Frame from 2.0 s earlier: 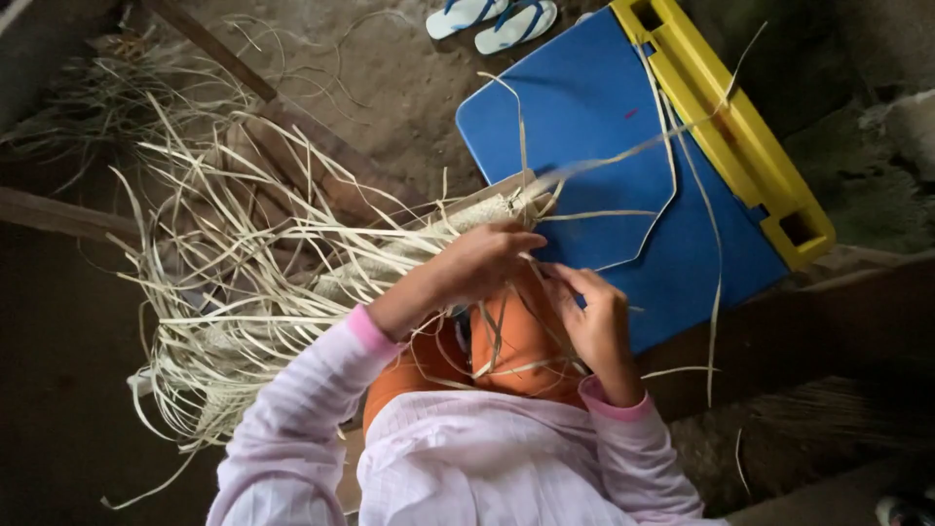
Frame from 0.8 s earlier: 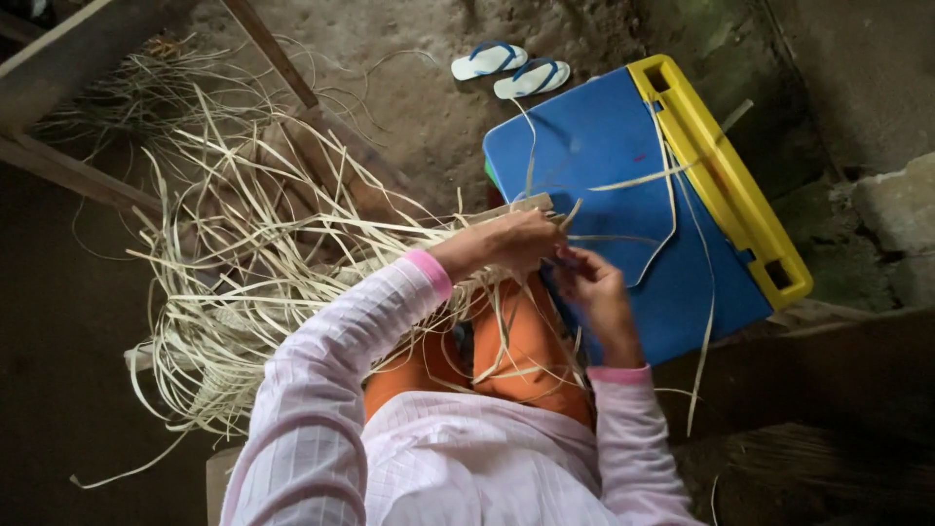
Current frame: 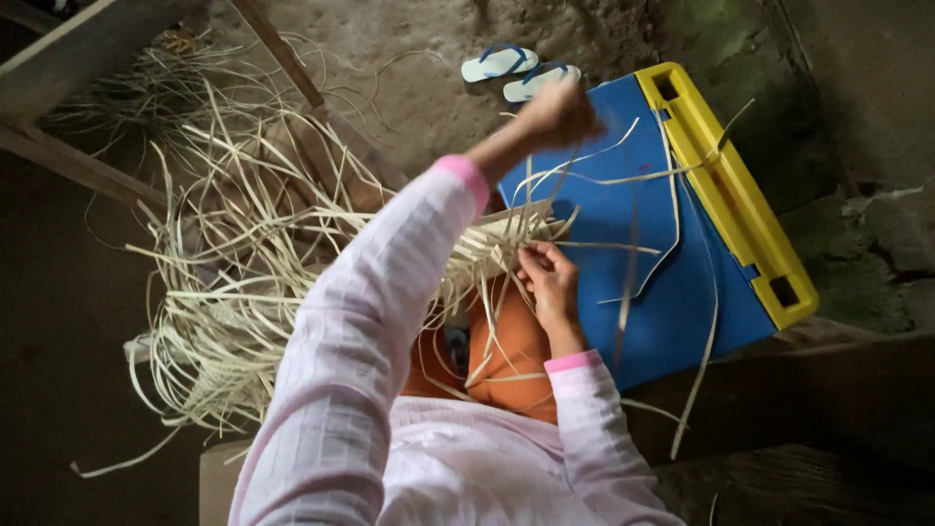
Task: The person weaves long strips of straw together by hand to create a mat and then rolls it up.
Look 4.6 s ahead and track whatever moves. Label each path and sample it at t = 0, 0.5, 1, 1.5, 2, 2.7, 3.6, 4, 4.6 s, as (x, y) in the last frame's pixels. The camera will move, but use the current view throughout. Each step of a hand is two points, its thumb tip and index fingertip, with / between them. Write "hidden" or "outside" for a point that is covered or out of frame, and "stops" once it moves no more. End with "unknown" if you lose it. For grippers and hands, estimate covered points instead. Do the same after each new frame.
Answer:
woven straw mat: (324, 295) (380, 318) (382, 322) (382, 317) (379, 318) (376, 309) stops
left hand: (602, 125)/(589, 131) (550, 234)/(553, 238) (549, 231)/(551, 236) (543, 211)/(541, 215) (544, 225)/(541, 232) (539, 224)/(526, 231) (544, 226)/(541, 233) (543, 232)/(528, 240) (531, 228)/(517, 240)
right hand: (519, 252)/(524, 245) (515, 256)/(524, 248) (515, 248)/(524, 246) (526, 241)/(527, 244) (518, 242)/(523, 247) (520, 244)/(530, 244) (530, 240)/(533, 244) (528, 241)/(531, 243) (542, 246)/(534, 246)

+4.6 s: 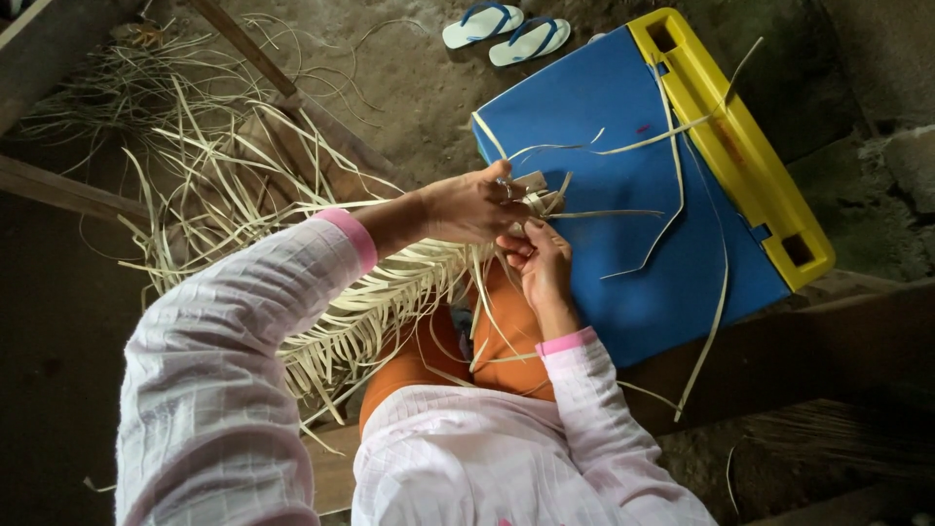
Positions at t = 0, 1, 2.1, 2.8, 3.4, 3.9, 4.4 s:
woven straw mat: (362, 307) (360, 300) (389, 297) stops
left hand: (509, 210)/(496, 223) (328, 177)/(314, 158) (520, 211)/(507, 213) (524, 213)/(509, 215) (518, 210)/(506, 211) (525, 206)/(507, 210) (545, 177)/(535, 177)
right hand: (527, 224)/(519, 225) (527, 219)/(526, 219) (534, 204)/(539, 200) (512, 234)/(515, 235) (574, 170)/(574, 179) (529, 198)/(532, 190) (512, 208)/(523, 203)

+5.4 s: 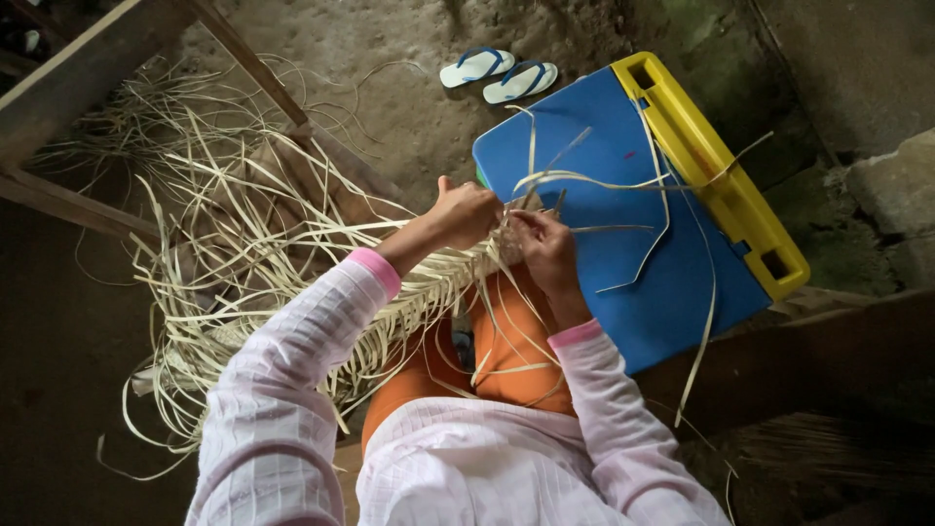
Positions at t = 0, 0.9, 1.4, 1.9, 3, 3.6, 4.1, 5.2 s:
woven straw mat: (389, 314) (387, 312) (390, 312) (384, 322) (393, 312) (396, 316) (399, 312) (409, 310)
left hand: (489, 228)/(493, 231) (498, 221)/(492, 230) (504, 232)/(499, 235) (514, 229)/(511, 238) (511, 230)/(512, 234) (517, 231)/(516, 234) (513, 231)/(506, 236) (556, 202)/(552, 200)
right hand: (508, 218)/(508, 213) (491, 252)/(492, 245) (525, 249)/(521, 256) (505, 241)/(509, 242) (527, 230)/(524, 223) (515, 262)/(513, 266) (510, 245)/(519, 240) (501, 251)/(507, 258)

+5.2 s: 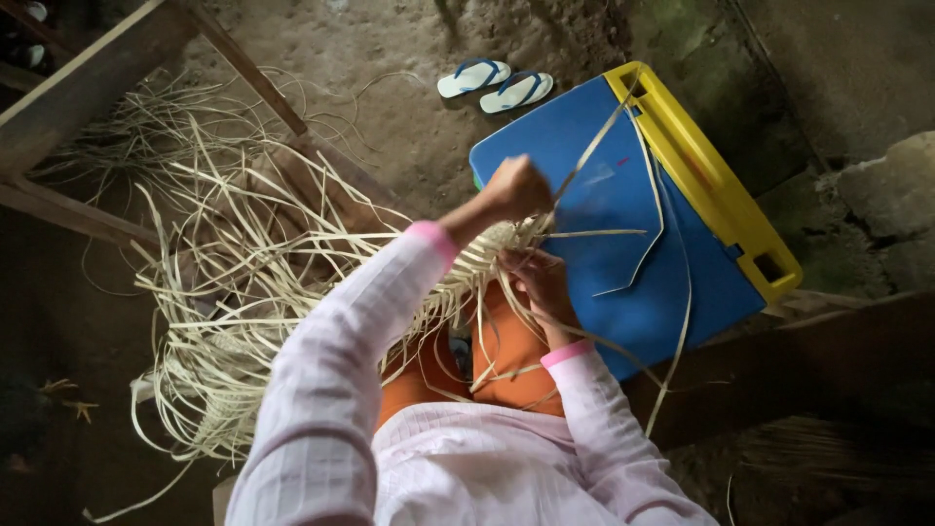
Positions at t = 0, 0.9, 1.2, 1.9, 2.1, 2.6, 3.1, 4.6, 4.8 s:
woven straw mat: (409, 314) (361, 304) (358, 311) (357, 324) (356, 326) (353, 325) (358, 314) stops
left hand: (553, 207)/(549, 206) (503, 229)/(496, 228) (477, 252)/(459, 246) (516, 307)/(515, 282) (520, 320)/(517, 291) (600, 472)/(595, 469) (493, 256)/(491, 253) stops
right hand: (500, 255)/(506, 262) (512, 260)/(517, 255) (522, 270)/(524, 251) (510, 260)/(524, 258) (507, 273)/(511, 276) (510, 265)/(513, 266) (506, 268)/(516, 262) (789, 303)/(794, 277) (586, 234)/(576, 235)

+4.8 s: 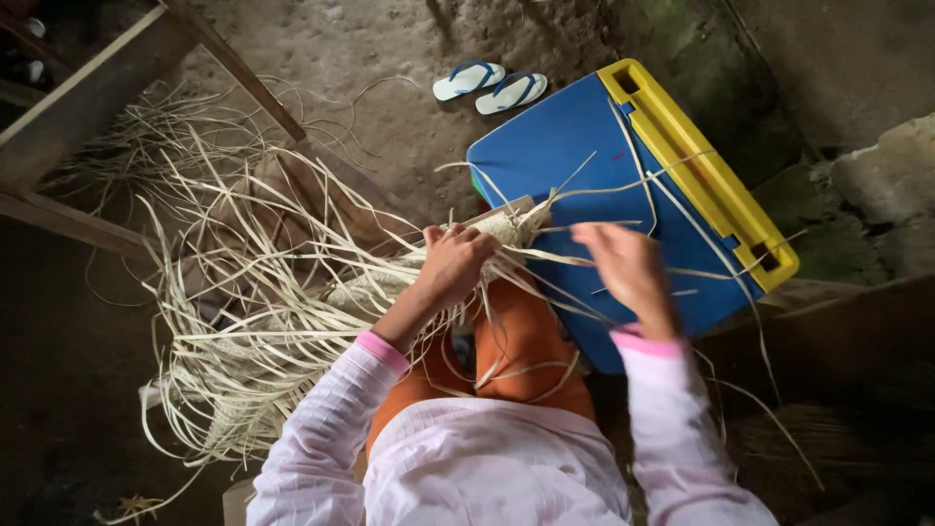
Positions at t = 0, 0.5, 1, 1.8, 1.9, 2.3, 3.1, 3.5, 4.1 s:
woven straw mat: (358, 310) (357, 304) (385, 326) (385, 324) stops
left hand: (495, 255)/(491, 255) (544, 245)/(552, 240) (519, 215)/(517, 226) (527, 212)/(520, 221) (530, 216)/(526, 223) (519, 229)/(502, 231) (514, 203)/(503, 214) (568, 165)/(557, 177) (527, 221)/(525, 223)
right hand: (584, 230)/(575, 232) (508, 253)/(508, 241) (492, 249)/(503, 240) (501, 238)/(507, 234) (501, 241)/(506, 238) (505, 242)/(510, 237) (511, 238)/(519, 238) stops

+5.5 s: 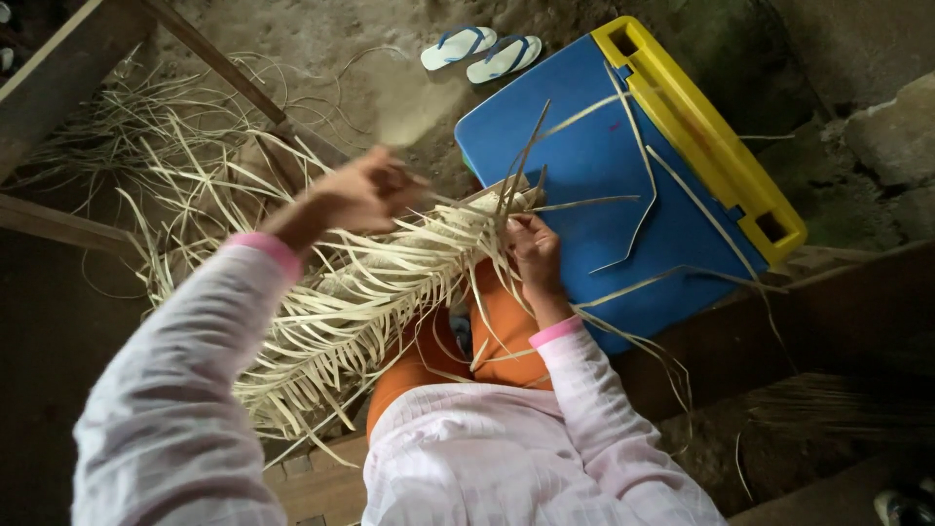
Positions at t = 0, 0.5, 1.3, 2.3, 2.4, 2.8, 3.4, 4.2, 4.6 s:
woven straw mat: (362, 304) (366, 309) (378, 306) (398, 303) stops
left hand: (392, 155)/(415, 175) (485, 206)/(475, 197) (492, 203)/(487, 198) (485, 205)/(479, 211) (484, 206)/(481, 212) (483, 202)/(482, 209) (497, 205)/(495, 213) stops
right hand: (508, 218)/(505, 215) (500, 215)/(498, 211) (489, 204)/(483, 200) (494, 291)/(492, 283) (494, 291)/(493, 283) (508, 276)/(505, 267) (497, 226)/(491, 228) (522, 187)/(522, 188) (506, 212)/(505, 199)

